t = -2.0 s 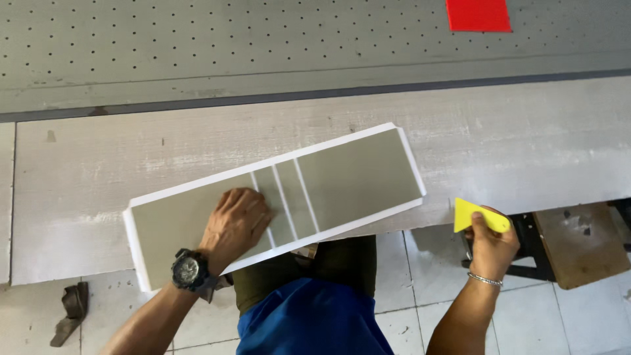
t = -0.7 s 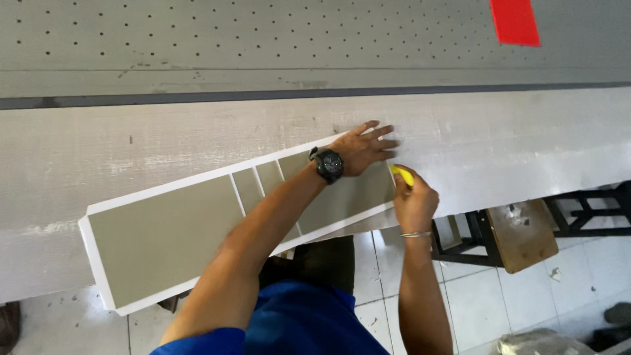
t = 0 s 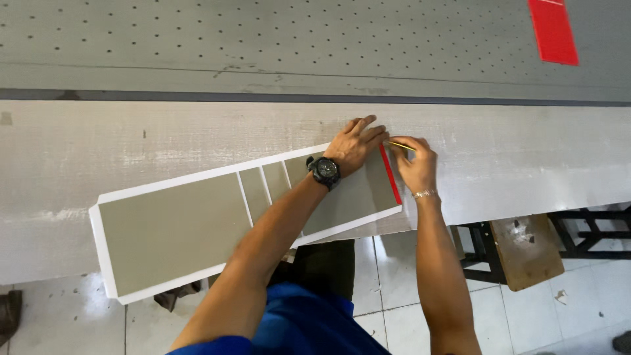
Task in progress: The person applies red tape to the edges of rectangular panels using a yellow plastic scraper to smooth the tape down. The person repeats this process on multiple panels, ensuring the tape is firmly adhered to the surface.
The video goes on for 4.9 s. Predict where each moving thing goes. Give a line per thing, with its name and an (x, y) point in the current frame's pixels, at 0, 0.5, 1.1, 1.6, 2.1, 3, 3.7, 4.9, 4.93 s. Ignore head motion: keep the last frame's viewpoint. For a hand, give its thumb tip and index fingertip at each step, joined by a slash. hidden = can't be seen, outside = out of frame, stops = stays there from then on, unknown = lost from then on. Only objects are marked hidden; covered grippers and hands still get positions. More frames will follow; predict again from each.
yellow plastic scraper: (400, 146) (412, 220) (395, 148) (373, 168) (415, 159) (390, 165) (370, 192) (362, 148) (352, 151)
grey panel with red cover: (252, 214) (249, 213) (245, 217) (252, 196) (247, 197) (278, 198) (316, 196) (357, 194) (360, 194)
left hand: (373, 141)/(385, 136) (372, 150)/(382, 152) (337, 195)/(314, 152) (349, 192)/(333, 162) (327, 203)/(325, 168) (297, 183)/(290, 151) (330, 188)/(326, 161) (331, 196)/(317, 157) (332, 195)/(318, 156)
right hand: (390, 146)/(389, 141) (405, 219)/(405, 215) (386, 157)/(391, 148) (379, 177)/(371, 166) (413, 161)/(415, 158) (385, 168)/(387, 165) (378, 197)/(365, 188) (358, 151)/(349, 143) (355, 154)/(345, 146)

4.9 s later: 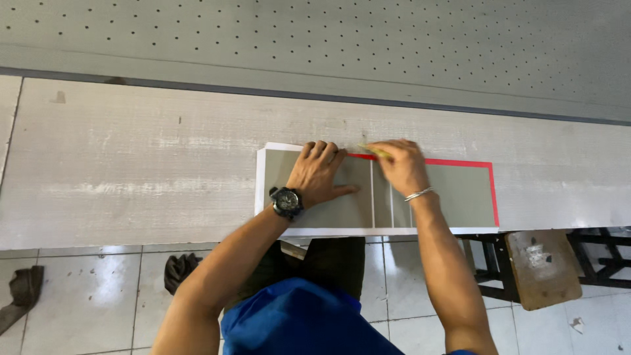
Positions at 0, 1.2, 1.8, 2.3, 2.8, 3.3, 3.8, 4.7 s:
yellow plastic scraper: (377, 152) (351, 163) (315, 187) (342, 154) (309, 155) (493, 174) (505, 252) (455, 220)
grey panel with red cover: (383, 193) (384, 191) (379, 194) (369, 191) (378, 196) (381, 194) (370, 202) (320, 200)
left hand: (355, 192)/(344, 154) (321, 183)/(325, 154) (299, 182)/(291, 156) (288, 195)/(249, 146) (289, 200)/(271, 151) (374, 199)/(365, 150) (382, 189)/(368, 169) (355, 248)/(361, 226)
right hand: (379, 154)/(370, 147) (355, 170)/(347, 159) (322, 190)/(308, 186) (341, 158)/(342, 149) (307, 156)/(305, 151) (495, 176)/(497, 182) (508, 250)/(507, 248) (445, 216)/(455, 214)

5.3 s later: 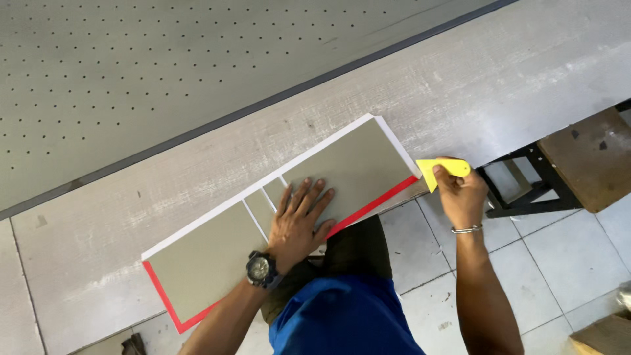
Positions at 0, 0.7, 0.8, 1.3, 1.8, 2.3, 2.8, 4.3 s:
yellow plastic scraper: (440, 170) (431, 176) (428, 175) (449, 158) (366, 191) (376, 119) (436, 194) (372, 139)
grey panel with red cover: (280, 219) (275, 232) (273, 232) (270, 229) (268, 236) (272, 231) (266, 236) (234, 230)
left hand: (333, 221)/(333, 192) (384, 164)/(390, 128) (386, 163)/(394, 131) (373, 148)/(378, 147) (371, 142)/(373, 146) (348, 123)/(358, 116) (359, 129)/(361, 131) (311, 196)/(290, 168)
right hand: (437, 171)/(440, 166) (427, 178)/(434, 177) (423, 176)/(430, 174) (441, 157)/(452, 155) (366, 196)/(360, 186) (367, 123)/(364, 118) (427, 197)/(426, 194) (369, 138)/(377, 133)

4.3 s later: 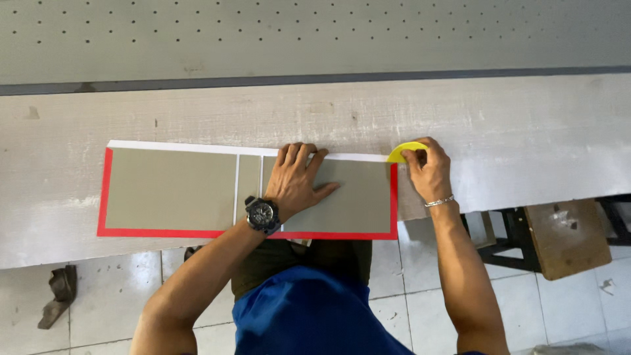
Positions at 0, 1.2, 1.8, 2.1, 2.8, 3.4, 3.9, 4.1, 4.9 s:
yellow plastic scraper: (405, 151) (394, 155) (378, 181) (350, 195) (414, 138) (422, 165) (321, 170) (349, 129) outside
grey panel with red cover: (250, 193) (245, 196) (244, 197) (248, 196) (305, 190) (326, 190) (320, 189) (320, 189) (322, 196)
left hand: (336, 185)/(325, 151) (318, 202)/(319, 169) (316, 198)/(314, 173) (317, 199)/(316, 172) (315, 178)/(306, 149) (319, 196)/(315, 161) (318, 196)/(313, 162) (317, 195)/(310, 164) (311, 189)/(306, 166)
right hand: (402, 149)/(412, 147) (396, 163)/(396, 151) (380, 188)/(375, 175) (357, 202)/(347, 196) (413, 139)/(410, 133) (418, 170)/(421, 162) (325, 177)/(316, 163) (348, 127)/(342, 115) (408, 5)/outside

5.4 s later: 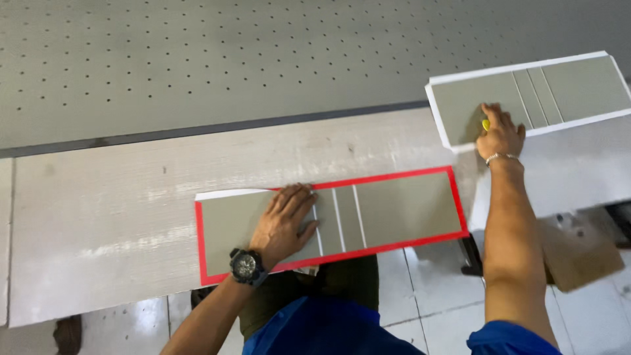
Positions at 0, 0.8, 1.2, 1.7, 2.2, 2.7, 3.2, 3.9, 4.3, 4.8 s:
yellow plastic scraper: (485, 124) (398, 155) (307, 182) (345, 185) (286, 238) (246, 236) (217, 198) (531, 184) (523, 172) (409, 214)
grey panel with red cover: (331, 223) (318, 242) (300, 249) (286, 253) (284, 259) (274, 269) (312, 248) (343, 245) (204, 99) (175, 41)
grey panel with red cover: (532, 99) (541, 186) (541, 186) (541, 186) (541, 186) (541, 186) (541, 186) (599, 184) (580, 181) (509, 224)
left hand: (317, 221)/(315, 196) (289, 221)/(277, 191) (292, 222)/(274, 196) (286, 233)/(270, 204) (255, 224)/(247, 205) (208, 220)/(215, 214) (208, 223)/(212, 215) (251, 237)/(225, 218) (28, 79)/(9, 99) (235, 86)/(219, 86)
right hand: (487, 135)/(484, 104) (392, 156)/(389, 130) (296, 191)/(292, 182) (340, 182)/(333, 177) (287, 240)/(277, 234) (253, 239)/(237, 239) (218, 205)/(217, 193) (533, 182)/(526, 188) (525, 172)/(518, 185) (405, 213)/(403, 198)

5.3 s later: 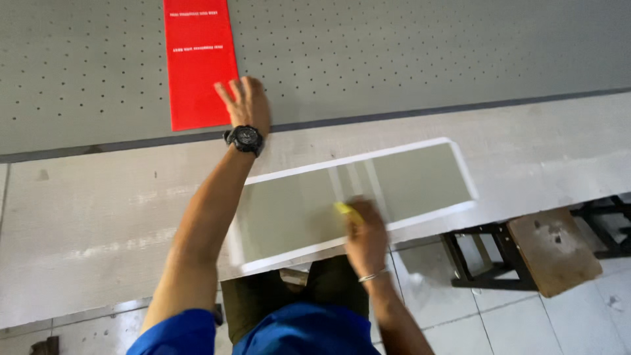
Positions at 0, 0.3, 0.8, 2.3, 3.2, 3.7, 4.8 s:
yellow plastic scraper: (348, 212) (359, 225) (465, 229) (396, 208) (404, 183) (439, 219) (402, 198)
grey panel with red cover: (200, 44) (435, 70) stops
grey panel with red cover: (353, 200) (303, 219) (301, 215) (265, 230) (272, 231) (261, 233) (232, 233)
left hand: (249, 100)/(251, 80) (324, 161)/(332, 149) (341, 228)/(344, 201) (393, 180)/(396, 183) (383, 168)/(387, 171) (381, 182)/(384, 184) (328, 225)/(322, 193)
right hand: (348, 216)/(345, 203) (354, 228)/(354, 215) (455, 228)/(465, 220) (397, 216)/(398, 203) (397, 184)/(395, 181) (434, 221)/(436, 219) (400, 205)/(395, 192)

